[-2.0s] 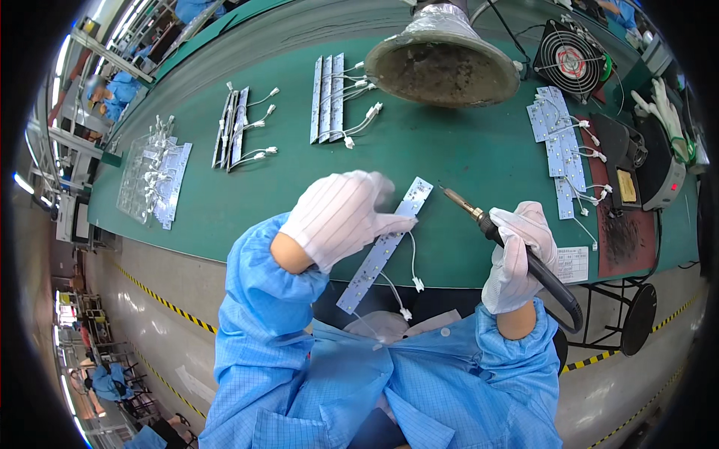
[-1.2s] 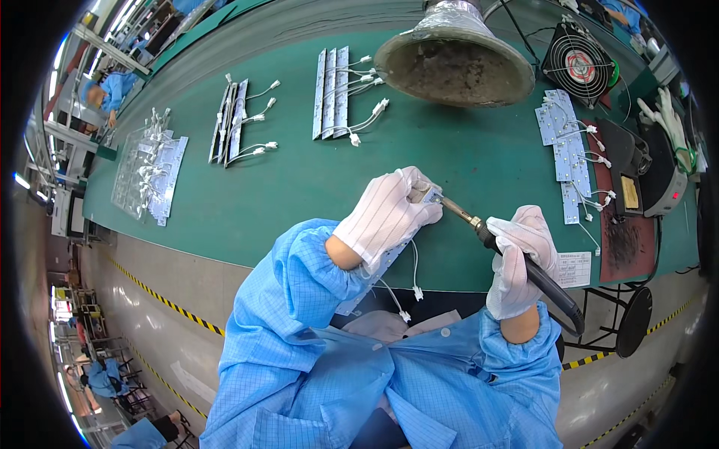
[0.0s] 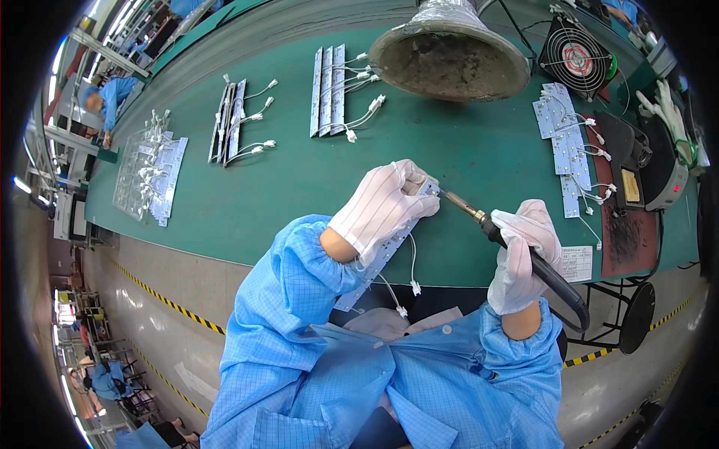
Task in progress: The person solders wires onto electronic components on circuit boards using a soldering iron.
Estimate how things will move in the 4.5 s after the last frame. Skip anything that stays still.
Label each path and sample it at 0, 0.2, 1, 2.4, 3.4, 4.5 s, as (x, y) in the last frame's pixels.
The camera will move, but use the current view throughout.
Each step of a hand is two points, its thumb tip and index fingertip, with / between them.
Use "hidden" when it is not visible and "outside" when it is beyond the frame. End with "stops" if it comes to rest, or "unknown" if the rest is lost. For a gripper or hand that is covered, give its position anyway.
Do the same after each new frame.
black-handled soldering iron: (507, 241) (507, 242) (500, 242) (508, 227) (518, 215) (542, 214)
circuit board strip with white wires: (316, 92) (316, 92) (316, 92) (316, 92) (316, 92) (362, 201)
left hand: (431, 212)/(420, 190) (430, 205)/(418, 191) (431, 206)/(417, 189) (376, 272)/(372, 233) (226, 115)/(221, 110) (344, 228)/(364, 198)
right hand: (515, 238)/(507, 229) (511, 237)/(506, 229) (508, 241)/(500, 229) (522, 224)/(512, 217) (519, 205)/(506, 197) (546, 209)/(538, 190)

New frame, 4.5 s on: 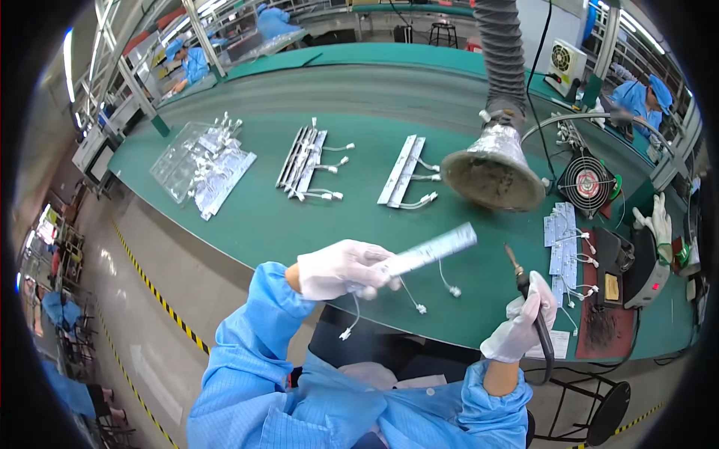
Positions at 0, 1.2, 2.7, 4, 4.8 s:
black-handled soldering iron: (530, 296) (485, 310) (501, 307) (490, 308) (493, 310)
circuit board strip with white wires: (402, 262) (439, 269) (427, 280) (432, 278) (433, 275)
left hand: (387, 277)/(402, 261) (433, 278)/(440, 258) (420, 297)/(414, 266) (441, 283)/(433, 270) (442, 280)/(431, 268)
right hand: (534, 292)/(530, 279) (487, 307)/(482, 297) (503, 306)/(501, 298) (495, 307)/(490, 297) (495, 311)/(491, 298)

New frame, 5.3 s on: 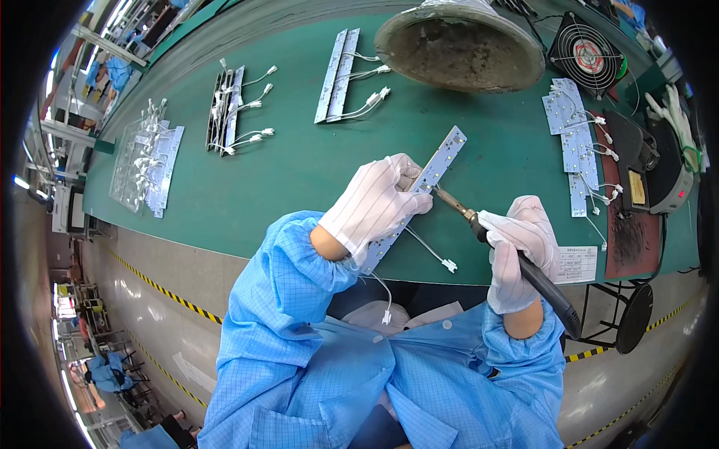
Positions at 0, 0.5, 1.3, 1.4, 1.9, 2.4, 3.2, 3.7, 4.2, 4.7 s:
black-handled soldering iron: (498, 242) (522, 234) (506, 238) (507, 237) (501, 238) (507, 236) (513, 231) (527, 225) (531, 216) (526, 216)
circuit board strip with white wires: (413, 196) (394, 225) (393, 235) (392, 236) (391, 236) (390, 233) (375, 230) (183, 125) (211, 111) hidden
stack of wired circuit boards: (226, 109) (226, 109) (226, 109) (226, 109) (226, 109) (226, 109) (226, 109) (226, 109) (228, 98) (273, 7)
left hand: (424, 204)/(411, 187) (443, 184)/(423, 163) (438, 197)/(428, 184) (440, 196)/(428, 184) (433, 204)/(433, 190) (438, 192)/(425, 182) (383, 249)/(371, 200) (193, 125)/(192, 125) (260, 129)/(231, 105) (298, 17)/(290, 0)
right hand: (503, 243)/(497, 230) (531, 233)/(527, 223) (516, 235)/(509, 223) (517, 235)/(509, 224) (509, 240)/(502, 223) (517, 235)/(509, 223) (516, 227)/(511, 213) (527, 218)/(516, 204) (536, 215)/(528, 200) (536, 208)/(537, 189)

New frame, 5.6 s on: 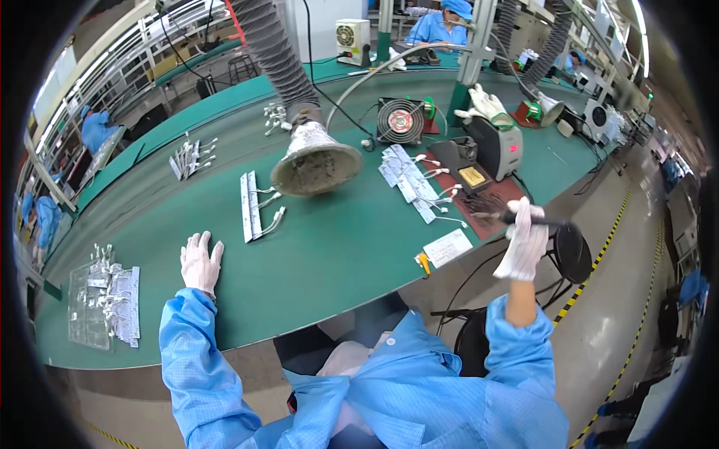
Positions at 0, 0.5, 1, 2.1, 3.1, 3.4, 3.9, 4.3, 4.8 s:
black-handled soldering iron: (519, 219) (521, 193) (520, 185) (516, 176) (528, 190) (530, 190) (529, 191) (418, 227) (402, 240)
left hand: (217, 246)/(204, 235) (216, 244)/(203, 233) (209, 245)/(199, 234) (211, 246)/(204, 235) (211, 253)/(201, 240) (210, 253)/(201, 239) (214, 251)/(204, 239) (231, 249)/(214, 235) (270, 210)/(252, 194)
right hand: (512, 208)/(509, 201) (516, 188)/(519, 188) (511, 183)/(513, 187) (506, 178)/(510, 182) (520, 179)/(521, 189) (522, 185)/(522, 190) (527, 178)/(527, 184) (411, 241)/(406, 232) (392, 253)/(389, 245)

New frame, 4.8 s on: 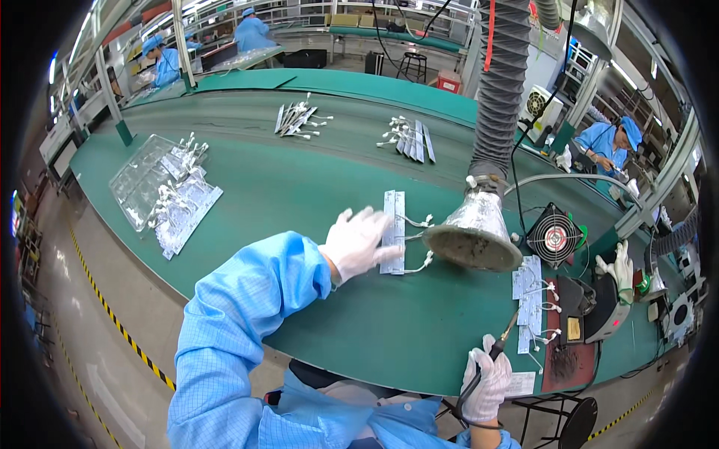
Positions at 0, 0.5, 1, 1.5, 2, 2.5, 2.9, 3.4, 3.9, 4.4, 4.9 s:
bunch of wired circuit boards: (412, 140) (393, 141) (403, 137) (387, 131) (325, 158) (297, 231) (303, 229) (298, 233) (296, 225) (365, 219) (359, 217)
left hand: (397, 247)/(388, 216) (428, 144)/(406, 141) (424, 152)/(400, 132) (393, 148)/(378, 130) (311, 183)/(317, 150) (283, 247)/(275, 217) (298, 253)/(290, 216) (279, 250)/(283, 219) (334, 272)/(321, 239) (357, 269)/(373, 232) (354, 224)/(332, 213)

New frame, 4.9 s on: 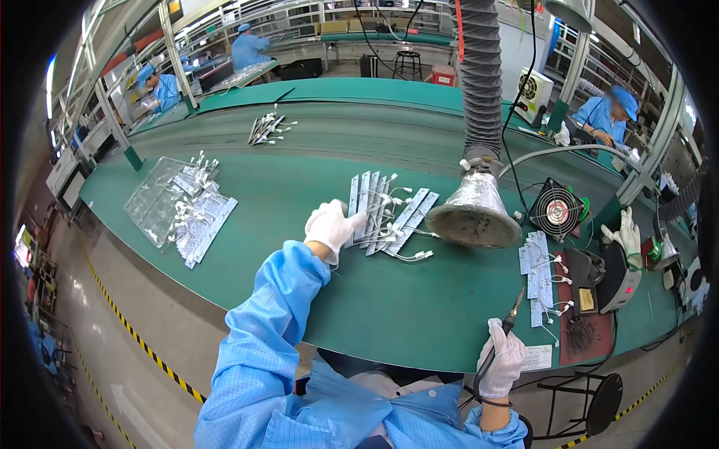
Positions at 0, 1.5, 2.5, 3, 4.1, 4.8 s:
black-handled soldering iron: (502, 332) (506, 332) (524, 335) (478, 317) (466, 321) (470, 321)
circuit board strip with white wires: hidden (341, 215) (394, 292) (423, 291) stops
left hand: (364, 217)/(343, 209) (349, 226)/(325, 225) (390, 303)/(400, 288) (420, 300)/(420, 286) stops
right hand: (494, 336)/(496, 321) (497, 334)/(495, 324) (513, 334)/(521, 319) (477, 316)/(483, 305) (468, 322)/(471, 307) (474, 320)/(475, 310)

